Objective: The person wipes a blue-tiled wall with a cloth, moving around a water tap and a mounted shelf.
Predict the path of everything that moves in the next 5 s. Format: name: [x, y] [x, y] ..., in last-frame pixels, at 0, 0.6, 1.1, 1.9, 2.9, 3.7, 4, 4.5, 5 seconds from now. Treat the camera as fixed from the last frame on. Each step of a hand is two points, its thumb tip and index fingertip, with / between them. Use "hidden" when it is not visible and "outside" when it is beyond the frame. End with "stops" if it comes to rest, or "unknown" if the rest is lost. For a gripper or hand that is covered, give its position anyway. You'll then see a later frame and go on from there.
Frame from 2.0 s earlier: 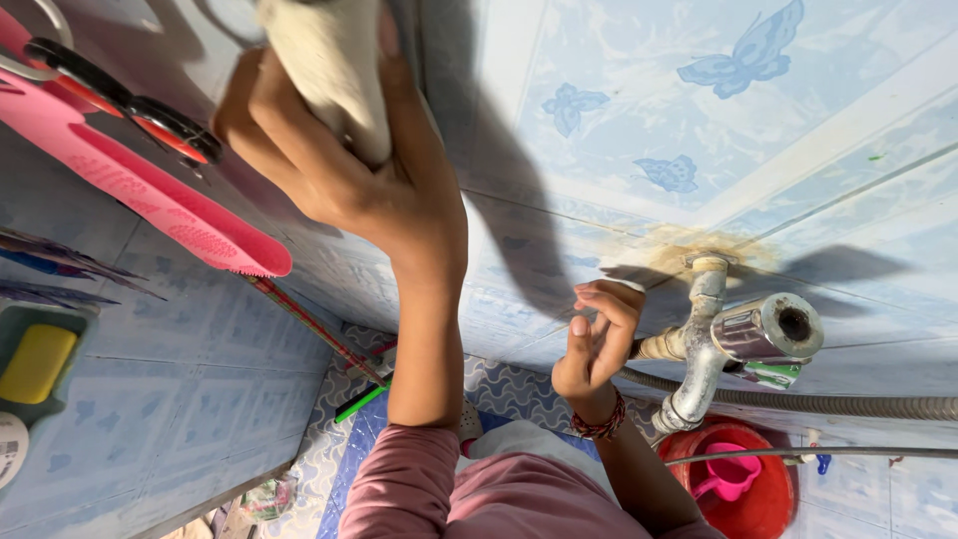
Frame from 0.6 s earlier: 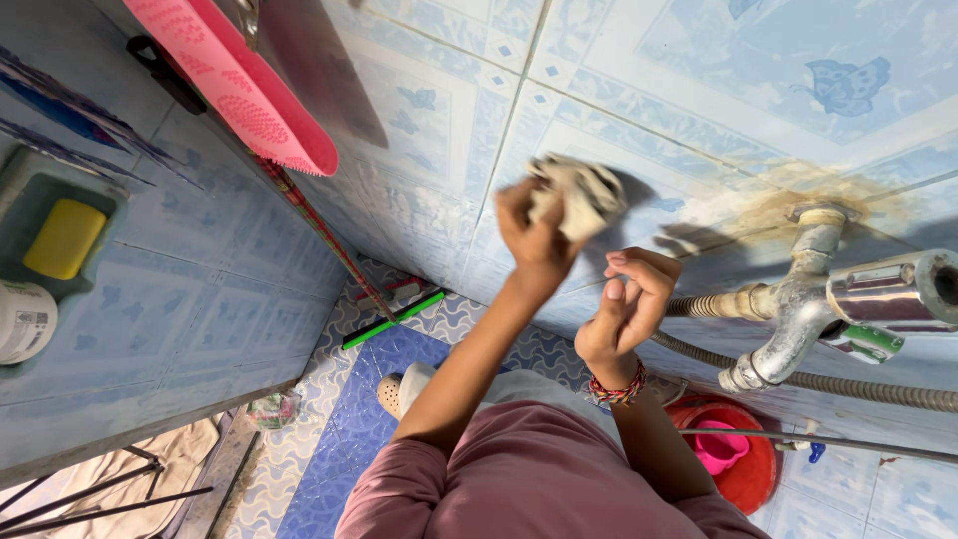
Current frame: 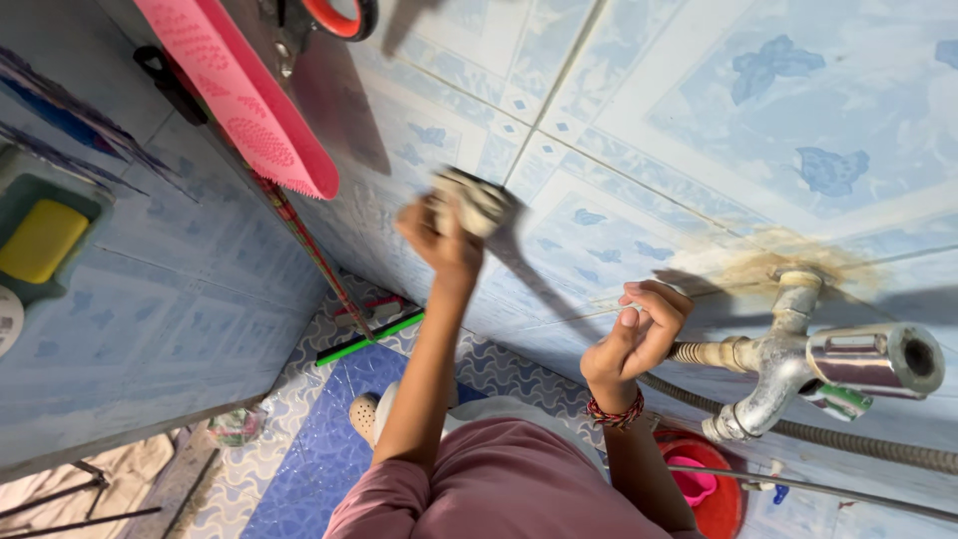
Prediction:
off-white cleaning cloth: [476, 202] [467, 195] [341, 198] [317, 173] [352, 201] [292, 183] [359, 189] [282, 186] [338, 195]
left hand: [462, 183]/[438, 174] [483, 212]/[447, 191] [351, 195]/[336, 192] [330, 164]/[304, 159] [359, 196]/[349, 195] [295, 170]/[294, 177] [366, 182]/[354, 182] [290, 175]/[288, 192] [345, 188]/[339, 184]
right hand: [636, 309]/[636, 292] [558, 267]/[558, 250] [494, 255]/[494, 238] [446, 250]/[453, 234] [436, 246]/[441, 232] [453, 245]/[457, 237] stops

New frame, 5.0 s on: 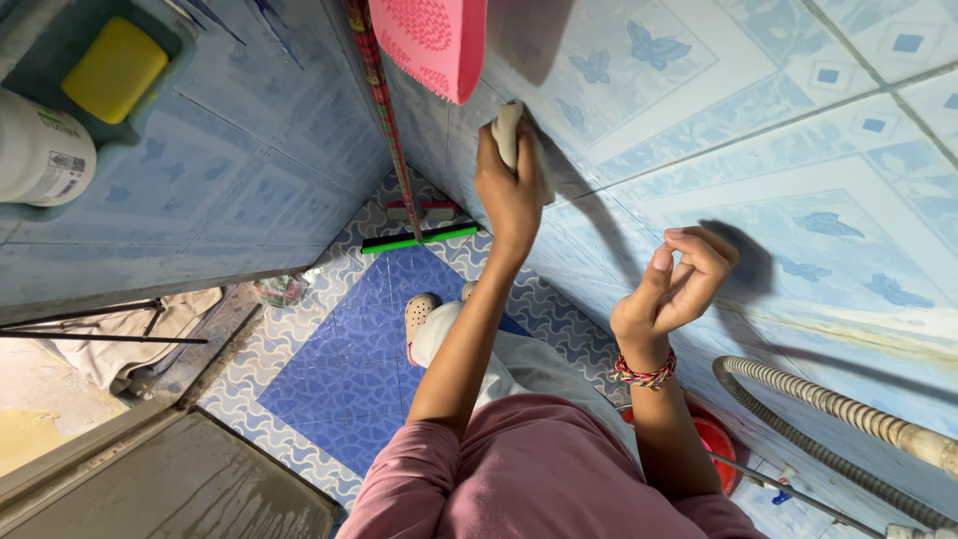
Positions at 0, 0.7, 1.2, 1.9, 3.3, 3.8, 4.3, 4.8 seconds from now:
off-white cleaning cloth: [509, 135] [509, 126] [444, 110] [526, 145] [570, 178] [542, 158] [482, 127] [522, 138]
left hand: [523, 130]/[512, 121] [519, 122]/[503, 108] [466, 92]/[445, 90] [543, 142]/[534, 134] [590, 181]/[560, 168] [562, 162]/[532, 150] [495, 124]/[482, 130] [540, 133]/[521, 134]
right hand: [668, 252]/[675, 239] [668, 254]/[675, 241] [680, 260]/[686, 250] [700, 288]/[708, 277] [642, 207]/[643, 180] [643, 211]/[649, 189] [640, 210]/[651, 190] [640, 215]/[649, 197]

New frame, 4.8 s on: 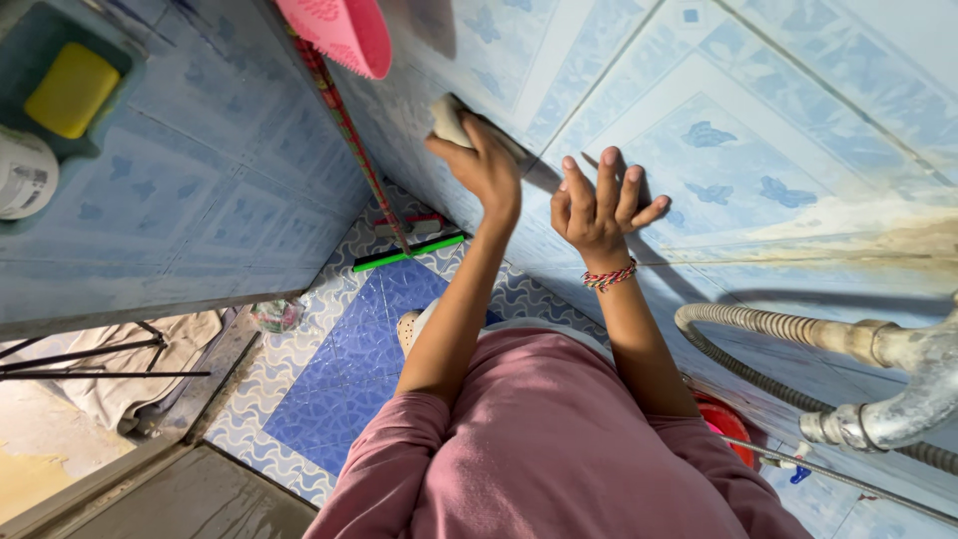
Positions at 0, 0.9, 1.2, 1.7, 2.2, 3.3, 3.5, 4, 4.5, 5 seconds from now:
off-white cleaning cloth: [454, 123] [469, 147] [418, 131] [379, 122] [475, 169] [422, 136] [419, 130] [363, 120] [416, 150] [459, 171]
left hand: [468, 115]/[453, 120] [485, 141]/[471, 150] [426, 120]/[424, 135] [383, 113]/[384, 125] [480, 161]/[473, 174] [428, 129]/[429, 142] [427, 123]/[429, 135] [370, 110]/[373, 131] [420, 135]/[413, 155] [462, 163]/[467, 176]

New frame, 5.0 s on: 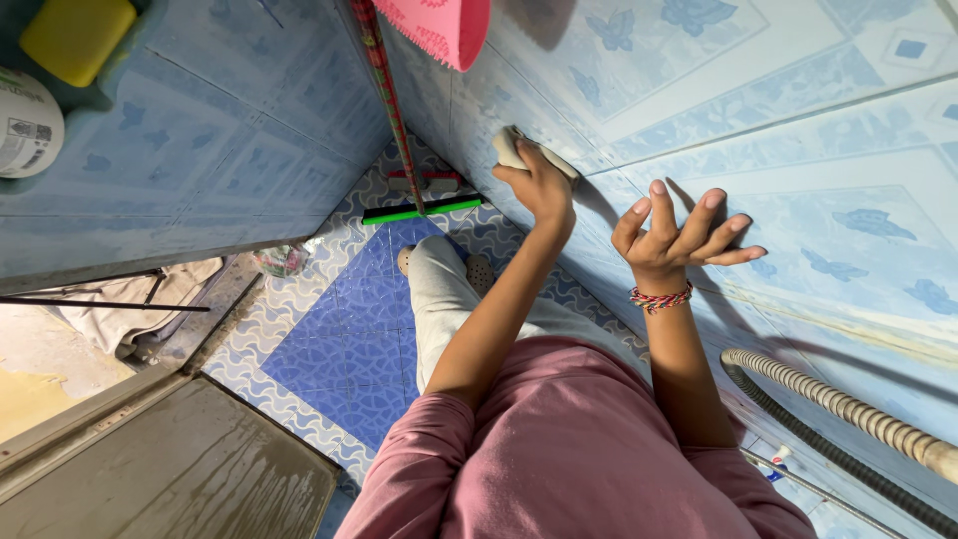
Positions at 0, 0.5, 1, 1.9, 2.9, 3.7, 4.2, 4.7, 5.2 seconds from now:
off-white cleaning cloth: [515, 148] [475, 145] [521, 164] [529, 162] [481, 139] [540, 156] [494, 145] [560, 168] [560, 160]
left hand: [522, 141]/[522, 153] [481, 136]/[476, 162] [525, 156]/[527, 169] [535, 153]/[533, 168] [490, 132]/[493, 153] [549, 148]/[546, 164] [500, 136]/[500, 158] [576, 159]/[567, 176] [571, 154]/[565, 167]
right hand: [648, 201]/[664, 181] [648, 202]/[665, 182] [648, 204]/[665, 184] [654, 200]/[669, 179] [655, 207]/[669, 187] [663, 208]/[678, 188] [669, 211]/[681, 193] [670, 210]/[690, 189] [666, 215]/[684, 195]

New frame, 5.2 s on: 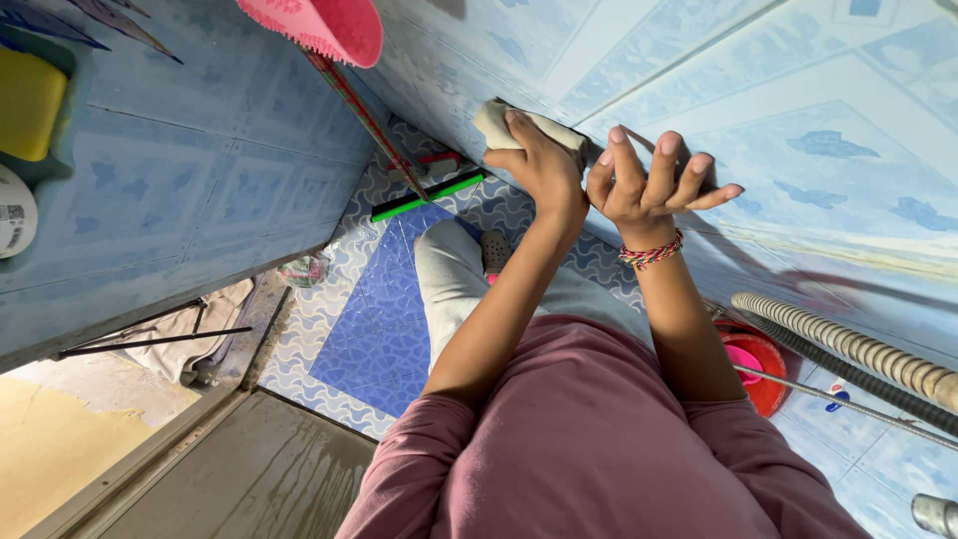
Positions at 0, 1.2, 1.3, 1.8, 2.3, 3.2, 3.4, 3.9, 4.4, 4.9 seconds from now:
off-white cleaning cloth: [506, 126] [415, 107] [407, 105] [391, 106] [419, 96] [448, 117] [459, 128] [431, 124] [505, 147] [463, 134]
left hand: [512, 117]/[515, 131] [419, 97]/[421, 114] [412, 95]/[413, 113] [399, 97]/[397, 120] [426, 88]/[428, 98] [454, 106]/[452, 118] [462, 115]/[466, 127] [431, 115]/[435, 127] [511, 138]/[511, 151] [465, 125]/[464, 142]
right hand: [610, 152]/[620, 128] [603, 148]/[612, 124] [601, 148]/[609, 125] [599, 142]/[607, 120] [596, 138]/[605, 116] [597, 135]/[604, 114] [596, 137]/[603, 118] [607, 133]/[611, 115] stops

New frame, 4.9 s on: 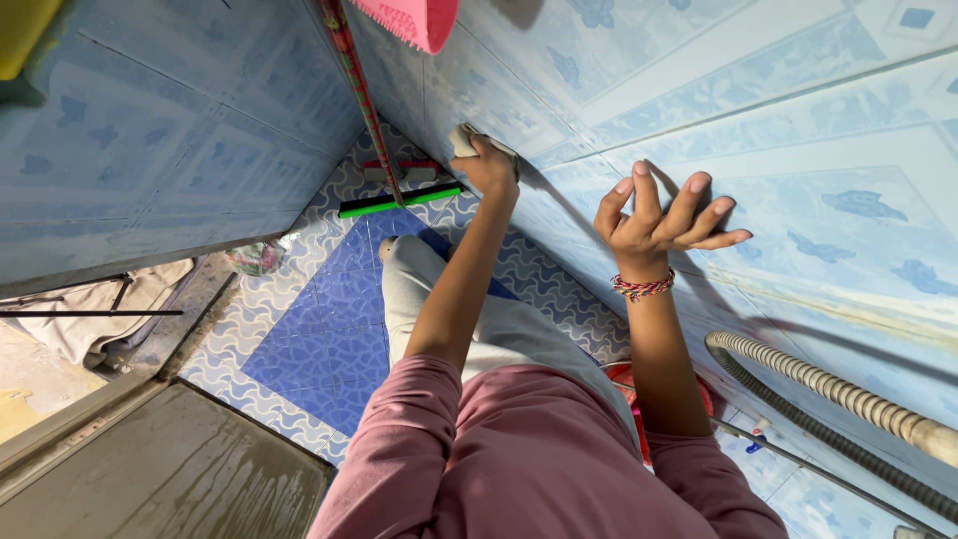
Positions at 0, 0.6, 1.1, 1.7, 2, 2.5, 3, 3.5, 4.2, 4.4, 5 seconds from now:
off-white cleaning cloth: [469, 142] [571, 172] [560, 168] [606, 173] [642, 182] [581, 171] [616, 215] [554, 166] [608, 222] [542, 183] [591, 207]
left hand: [474, 134]/[467, 150] [577, 160]/[565, 167] [572, 165]/[557, 170] [621, 160]/[598, 170] [674, 188]/[632, 179] [606, 171]/[563, 165] [643, 228]/[599, 203] [579, 172]/[541, 164] [624, 234]/[587, 212] [565, 190]/[528, 180] [603, 220]/[576, 205]
right hand: [632, 179]/[648, 163] [689, 256]/[700, 238] [714, 273]/[746, 256] [706, 244]/[752, 232] [703, 237]/[748, 229] [678, 252]/[711, 240] [671, 263]/[704, 235] [665, 266]/[699, 238] [655, 248]/[687, 221] stops

